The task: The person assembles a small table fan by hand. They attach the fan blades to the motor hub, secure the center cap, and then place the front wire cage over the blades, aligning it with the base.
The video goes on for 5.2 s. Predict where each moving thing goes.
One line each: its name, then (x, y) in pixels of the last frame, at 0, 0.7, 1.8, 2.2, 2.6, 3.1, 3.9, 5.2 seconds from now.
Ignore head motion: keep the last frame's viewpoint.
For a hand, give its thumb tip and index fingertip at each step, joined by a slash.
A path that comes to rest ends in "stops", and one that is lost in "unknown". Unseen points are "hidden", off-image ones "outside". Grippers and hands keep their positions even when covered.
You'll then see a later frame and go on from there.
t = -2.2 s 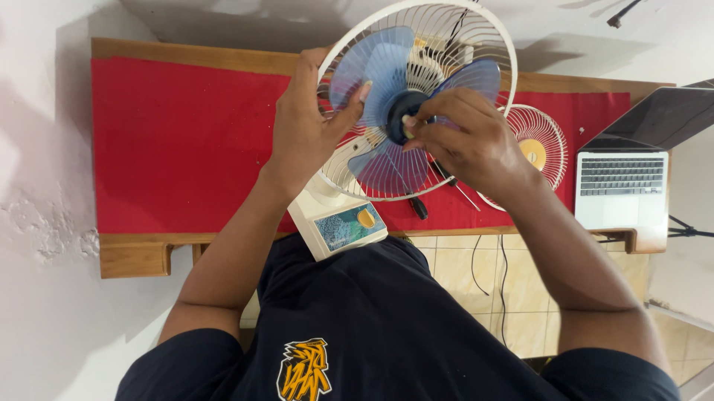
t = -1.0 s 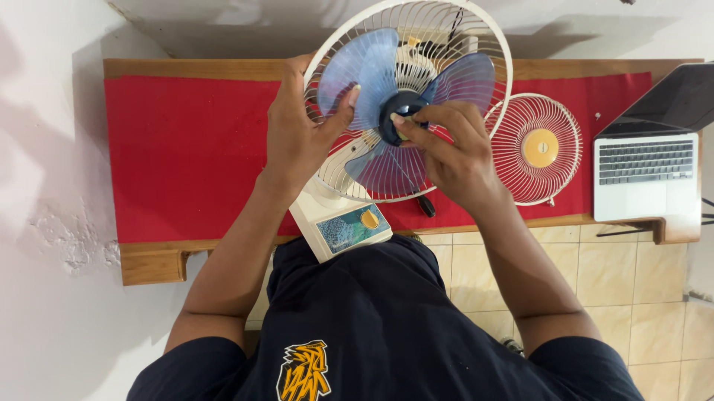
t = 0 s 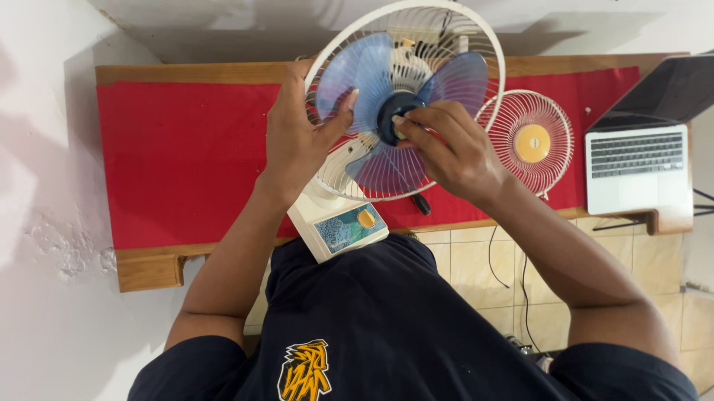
right hand: (409, 137)/(399, 120) (388, 141)/(414, 121) (396, 141)/(413, 126) (393, 146)/(400, 117) (401, 154)/(401, 120) (398, 151)/(398, 120) (411, 149)/(408, 126) (416, 142)/(398, 122)

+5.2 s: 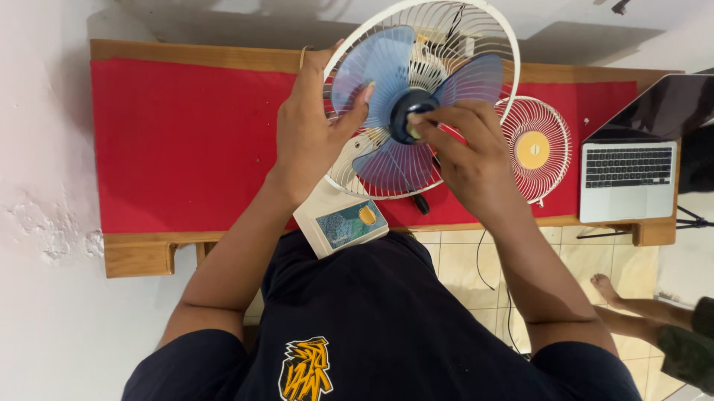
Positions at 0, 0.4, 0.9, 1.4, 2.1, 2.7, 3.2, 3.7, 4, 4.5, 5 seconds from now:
left hand: (373, 90)/(343, 46) (373, 93)/(342, 43) (372, 92)/(342, 46) (371, 92)/(339, 48) (371, 93)/(338, 51) (382, 96)/(354, 51) (378, 95)/(347, 49) (380, 95)/(352, 50) (379, 95)/(350, 54) (369, 90)/(358, 51) (375, 95)/(362, 51)
right hand: (429, 140)/(415, 119) (414, 137)/(428, 127) (425, 135)/(426, 128) (429, 144)/(427, 124) (412, 134)/(426, 125) (409, 135)/(441, 139) (431, 134)/(432, 128) (425, 142)/(436, 119) (417, 144)/(426, 121) (421, 135)/(420, 119) (419, 130)/(423, 131)

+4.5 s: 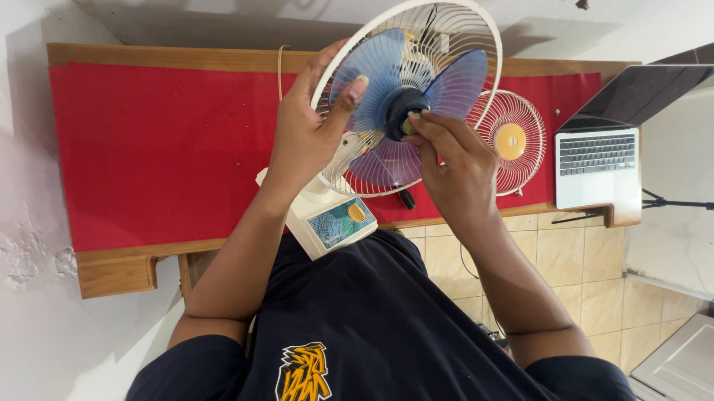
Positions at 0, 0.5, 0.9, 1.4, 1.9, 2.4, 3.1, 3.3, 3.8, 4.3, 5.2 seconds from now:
left hand: (362, 88)/(349, 48) (370, 93)/(354, 48) (372, 94)/(352, 48) (366, 96)/(340, 45) (370, 101)/(343, 54) (371, 103)/(348, 50) (378, 103)/(353, 53) (374, 106)/(352, 53) (372, 104)/(353, 50) (379, 110)/(358, 56) (381, 112)/(362, 58)
right hand: (415, 133)/(414, 116) (413, 127)/(417, 128) (418, 123)/(420, 120) (408, 123)/(422, 114) (419, 130)/(421, 115) (416, 126)/(415, 116) (406, 147)/(434, 109) (413, 137)/(435, 117) (414, 124)/(421, 125) (415, 132)/(428, 132) (417, 139)/(432, 133)

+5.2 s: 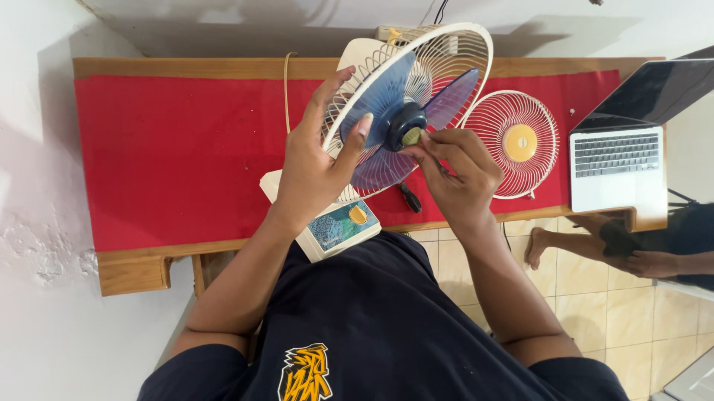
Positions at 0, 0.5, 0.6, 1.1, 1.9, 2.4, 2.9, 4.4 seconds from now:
cream table fan with blue blades: (382, 139) (380, 139) (379, 139) (378, 139) (379, 142) (381, 142) (381, 139) (345, 121)
small yellow-green center cap: (412, 137) (413, 137) (413, 137) (411, 138) (411, 143) (412, 142) (406, 140) (355, 75)
left hand: (369, 123)/(350, 72) (370, 122)/(350, 73) (371, 123)/(350, 71) (366, 123)/(345, 72) (373, 130)/(355, 80) (372, 129)/(353, 80) (370, 128)/(348, 81) (298, 58)/(276, 29)
right hand: (411, 147)/(425, 141) (410, 143)/(423, 130) (409, 143)/(425, 139) (416, 155)/(432, 150) (415, 145)/(416, 144) (407, 150)/(419, 132) (406, 147)/(411, 137) (327, 188)/(327, 174)

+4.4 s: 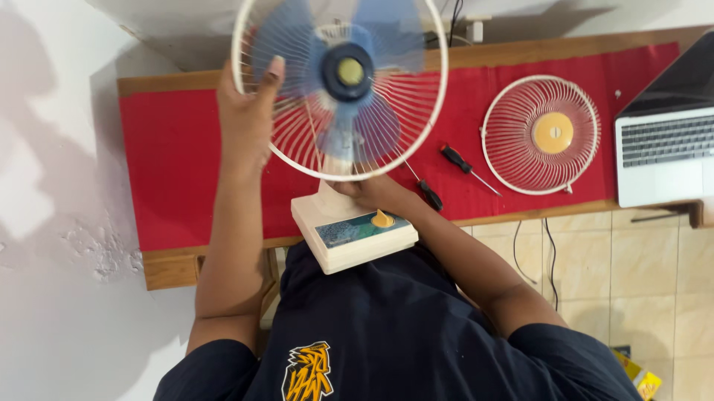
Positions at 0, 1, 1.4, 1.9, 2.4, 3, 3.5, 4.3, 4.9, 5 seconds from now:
cream table fan with blue blades: (344, 120) (333, 130) stops
small yellow-green center cap: (350, 72) (323, 82) stops
white front wire cage with yellow center: (542, 135) (542, 135) (542, 135) (539, 132) (541, 130) (542, 139) (543, 75) (340, 72) (353, 73) (385, 60)
left hand: (281, 64)/(261, 37) (279, 87)/(258, 71) (278, 89)/(239, 61) (322, 131)/(322, 84) (302, 113)/(321, 80) (289, 109)/(306, 84) (287, 98)/(291, 88) (215, 95)/(259, 74) (231, 93)/(264, 76) (257, 94)/(263, 80)
right hand: (331, 188)/(332, 173) (330, 189)/(347, 170) (451, 148)/(446, 142) (521, 138)/(589, 148) (534, 147)/(599, 173) (553, 161)/(623, 174) (572, 122)/(643, 103) (393, 64)/(420, 14) (411, 62)/(425, 27) (451, 50)/(461, 19)

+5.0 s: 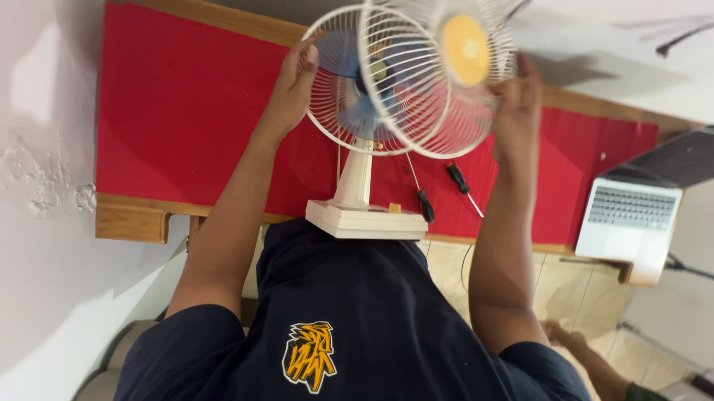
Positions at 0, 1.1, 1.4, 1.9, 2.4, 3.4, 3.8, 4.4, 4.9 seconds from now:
white front wire cage with yellow center: (441, 65) (553, 142) (457, 92) (383, 65) (378, 62) (432, 29) (425, 34) (426, 36) (416, 43)
left hand: (312, 54)/(314, 40) (364, 62)/(365, 34) (302, 56)/(321, 39) (295, 51)/(297, 26) (291, 30)/(303, 6) (337, 94)/(319, 54) (338, 88)/(315, 59) (320, 80)/(308, 74) (316, 87)/(311, 79)
right hand: (509, 77)/(524, 52) (575, 187)/(579, 165) (514, 111)/(545, 72) (429, 64)/(459, 14) (421, 68)/(462, 52) (532, 61)/(511, 56) (527, 65)/(507, 60) (527, 67)/(506, 56) (513, 70)/(495, 65)

